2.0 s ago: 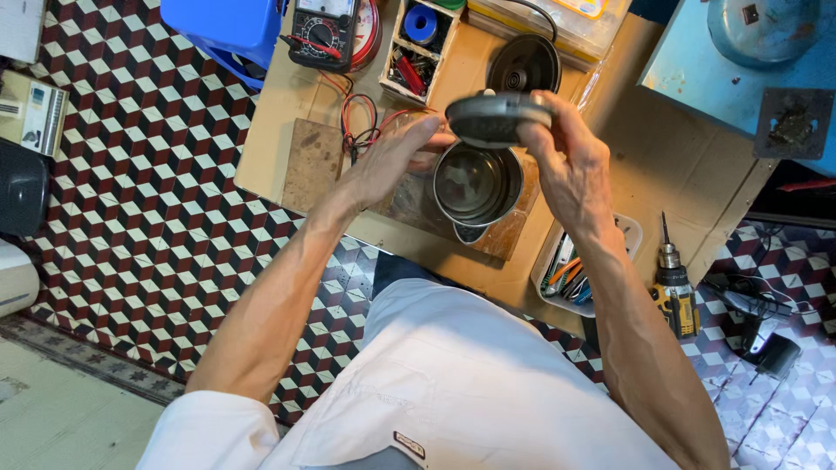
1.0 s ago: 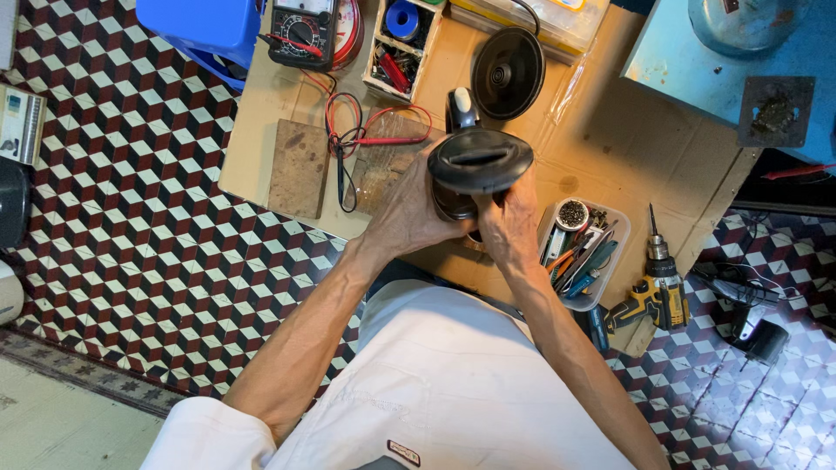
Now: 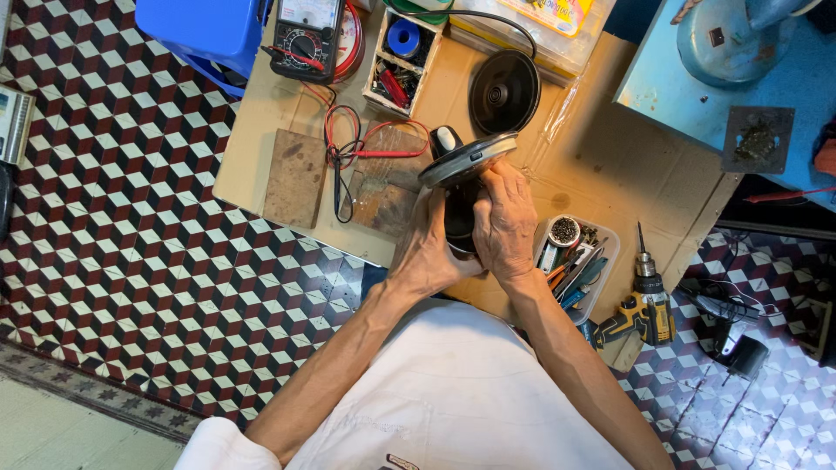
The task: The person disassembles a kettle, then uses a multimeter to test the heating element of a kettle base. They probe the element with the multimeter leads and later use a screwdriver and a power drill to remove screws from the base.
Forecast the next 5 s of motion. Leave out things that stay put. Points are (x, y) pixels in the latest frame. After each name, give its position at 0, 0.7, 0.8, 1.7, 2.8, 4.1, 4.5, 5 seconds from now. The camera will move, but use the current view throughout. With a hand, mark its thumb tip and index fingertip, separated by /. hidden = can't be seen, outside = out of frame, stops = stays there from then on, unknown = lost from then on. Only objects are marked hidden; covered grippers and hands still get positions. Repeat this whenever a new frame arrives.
dark electric kettle with hinged lid: (464, 206) (467, 236) (470, 237) (467, 241) (477, 236) (461, 224) (472, 220) (472, 210)
left hand: (486, 263)/(443, 170) (469, 241)/(461, 181) (472, 238)/(461, 179) (449, 236)/(437, 174) (472, 247)/(464, 190) (468, 224)/(446, 153) (464, 247)/(464, 169) (458, 244)/(465, 155)
right hand: (488, 198)/(483, 171) (488, 210)/(496, 179) (490, 209)/(500, 177) (481, 236)/(505, 181) (490, 251)/(510, 192) (477, 193)/(492, 172) (481, 254)/(519, 192) (485, 249)/(520, 191)

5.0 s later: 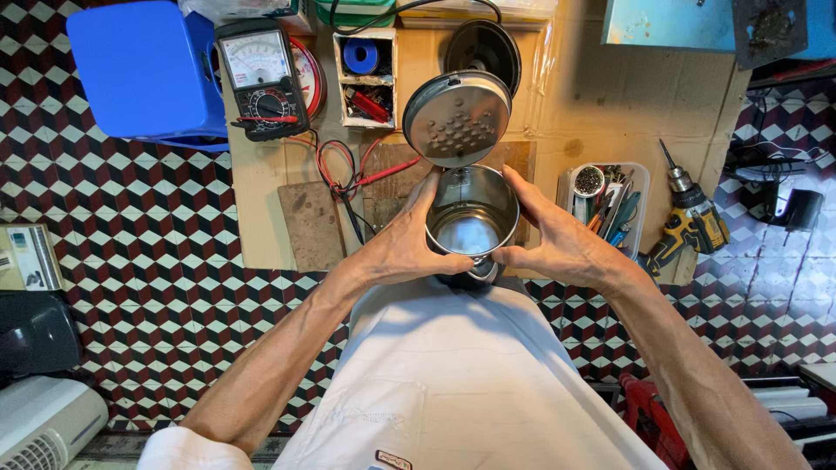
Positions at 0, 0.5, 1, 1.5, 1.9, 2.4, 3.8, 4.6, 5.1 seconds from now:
dark electric kettle with hinged lid: (470, 219) (489, 254) (488, 246) (482, 201) (491, 190) (476, 201) (502, 203) (518, 187) (529, 189)
left hand: (468, 268)/(441, 162) (485, 287)/(478, 208) (460, 221)/(456, 222) (447, 188)/(439, 191) (444, 185)/(432, 185) (432, 203)/(421, 189) (495, 253)/(469, 153) (507, 227)/(465, 143) (525, 235)/(493, 143)
right hand: (497, 258)/(514, 173) (493, 256)/(482, 216) (493, 215)/(492, 201) (546, 205)/(532, 179) (555, 198)/(546, 179) (541, 176)/(528, 165) (500, 179)/(503, 164) (523, 163)/(522, 151) (557, 166)/(542, 157)

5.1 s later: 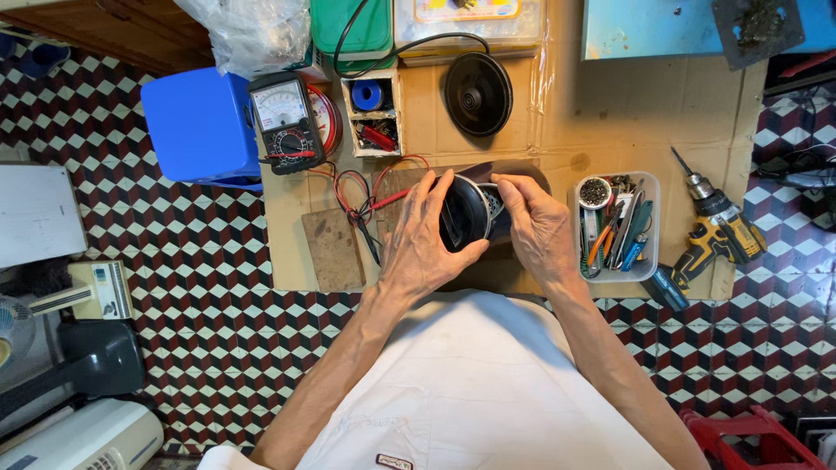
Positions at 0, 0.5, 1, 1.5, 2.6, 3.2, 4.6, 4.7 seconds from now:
dark electric kettle with hinged lid: (483, 211) (379, 256) (207, 270) (237, 246) (236, 225) stops
round black kettle base with cord: (478, 94) (478, 94) (478, 94) (478, 94) (482, 167) (481, 241) stops
left hand: (484, 254)/(445, 172) (397, 296)/(319, 232) (237, 278)/(143, 275) (269, 266)/(184, 235) (276, 220)/(259, 202) (433, 172)/(428, 166) (386, 279)/(391, 275) (374, 266)/(395, 271)
right hand: (504, 188)/(493, 181) (469, 214)/(462, 198) (461, 247)/(463, 231) (453, 251)/(456, 236) (501, 189)/(500, 181) (535, 302)/(545, 293) (384, 226)/(377, 242) (381, 230)/(376, 225)

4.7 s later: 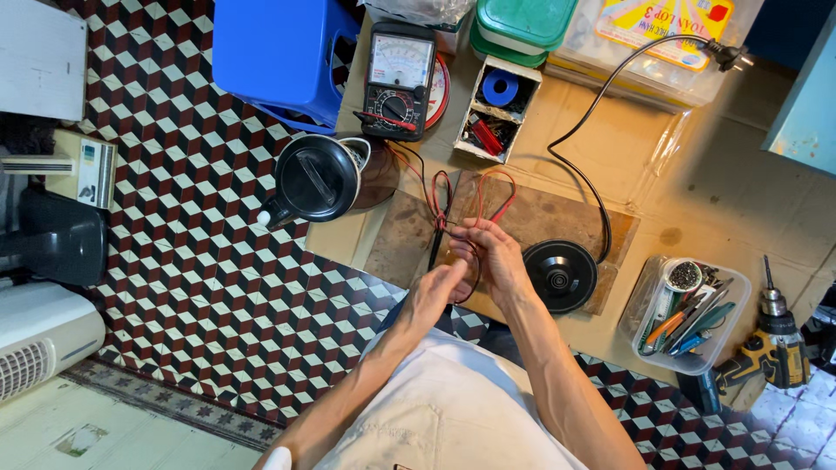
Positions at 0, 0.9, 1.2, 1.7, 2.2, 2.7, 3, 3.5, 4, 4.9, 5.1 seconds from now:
round black kettle base with cord: (558, 277) (558, 277) (558, 277) (558, 277) (558, 277) (620, 217) (633, 226) (602, 218) (572, 207) (581, 206) (580, 204)
red multimeter probe: (500, 211) (621, 247) (687, 321) (555, 374) (527, 336) (626, 332) (651, 305) (621, 200) (638, 256) (637, 269) (643, 269)
black multimeter probe: (436, 245) (696, 206) (731, 272) (564, 330) (553, 317) (645, 285) (665, 261) (618, 186) (628, 218) (644, 217) (652, 220)
left hand: (454, 263)/(465, 272) (389, 232)/(405, 234) (405, 240)/(417, 245) (583, 211)/(592, 186) (734, 50)/(764, 30) (615, 177)/(604, 157) (618, 218)/(608, 186) (570, 223)/(580, 207) (579, 226)/(573, 199) (620, 268)/(613, 229) (620, 267)/(611, 229)
right hand: (474, 228)/(466, 220) (602, 265)/(570, 231) (715, 291)/(702, 264) (575, 342)/(554, 333) (569, 311)/(553, 309) (644, 302)/(634, 283) (656, 282)/(644, 275) (615, 205)/(615, 186) (626, 244)/(618, 242) (641, 249)/(627, 247) (649, 249)/(632, 250)

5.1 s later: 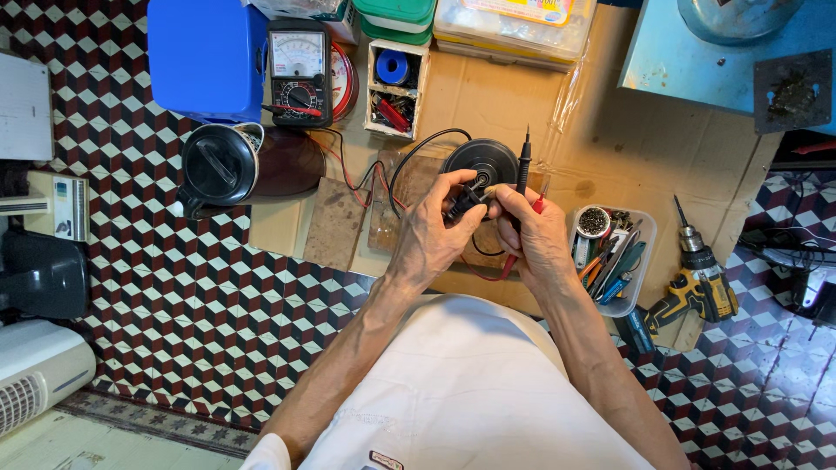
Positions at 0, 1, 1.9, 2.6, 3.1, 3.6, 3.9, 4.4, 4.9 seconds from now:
round black kettle base with cord: (481, 172) (480, 176) (476, 175) (474, 185) (485, 200) (478, 209) (469, 217) (437, 227) (403, 202)
red multimeter probe: (532, 219) (508, 248) (500, 267) (512, 261) (508, 207) (510, 185) (505, 202) (481, 224) (481, 225)
black multimeter probe: (522, 170) (486, 219) (457, 244) (435, 237) (459, 232) (462, 212) (449, 213) (422, 241) (405, 247)
left hand: (481, 209)/(470, 177) (457, 191)/(465, 188) (433, 216)/(436, 215) (430, 207)/(426, 207) (460, 188)/(456, 189) (463, 177)/(459, 179) (453, 177)/(450, 178) (421, 208)/(421, 211) (388, 213)/(386, 216)
right hand: (507, 190)/(496, 195) (488, 235)/(478, 235) (478, 253)/(468, 251) (513, 265)/(512, 242) (519, 206)/(534, 194) (513, 175)/(524, 176) (503, 195)/(514, 192) (483, 221)/(494, 208) (627, 161)/(629, 154)

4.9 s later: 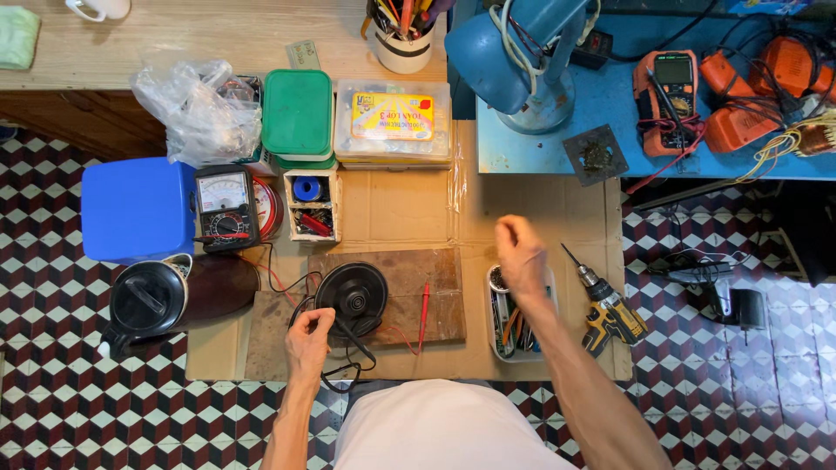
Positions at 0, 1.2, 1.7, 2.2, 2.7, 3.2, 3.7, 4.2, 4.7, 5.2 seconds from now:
round black kettle base with cord: (351, 299) (356, 328) (352, 299) (356, 299) (340, 276) (351, 244) (444, 246) (524, 179) (538, 126) (538, 133)
black multimeter probe: (353, 338) (365, 374) (349, 342) (341, 335) (337, 316) (354, 285) (434, 281) (512, 220) (527, 162) (527, 168)
left hand: (331, 311)/(331, 315) (331, 350)/(339, 352) (330, 307)/(335, 310) (334, 304)/(336, 308) (313, 291)/(319, 295) (320, 267)/(325, 269) (411, 258)/(414, 261) (487, 189)/(489, 196) (506, 131)/(504, 140) (504, 139)/(506, 151)
right hand: (501, 224)/(502, 218) (444, 203)/(445, 201) (350, 215)/(353, 215) (308, 137)/(307, 131) (406, 190)/(402, 191) (520, 304)/(530, 298) (568, 328)/(547, 317) (719, 224)/(682, 224) outside outside

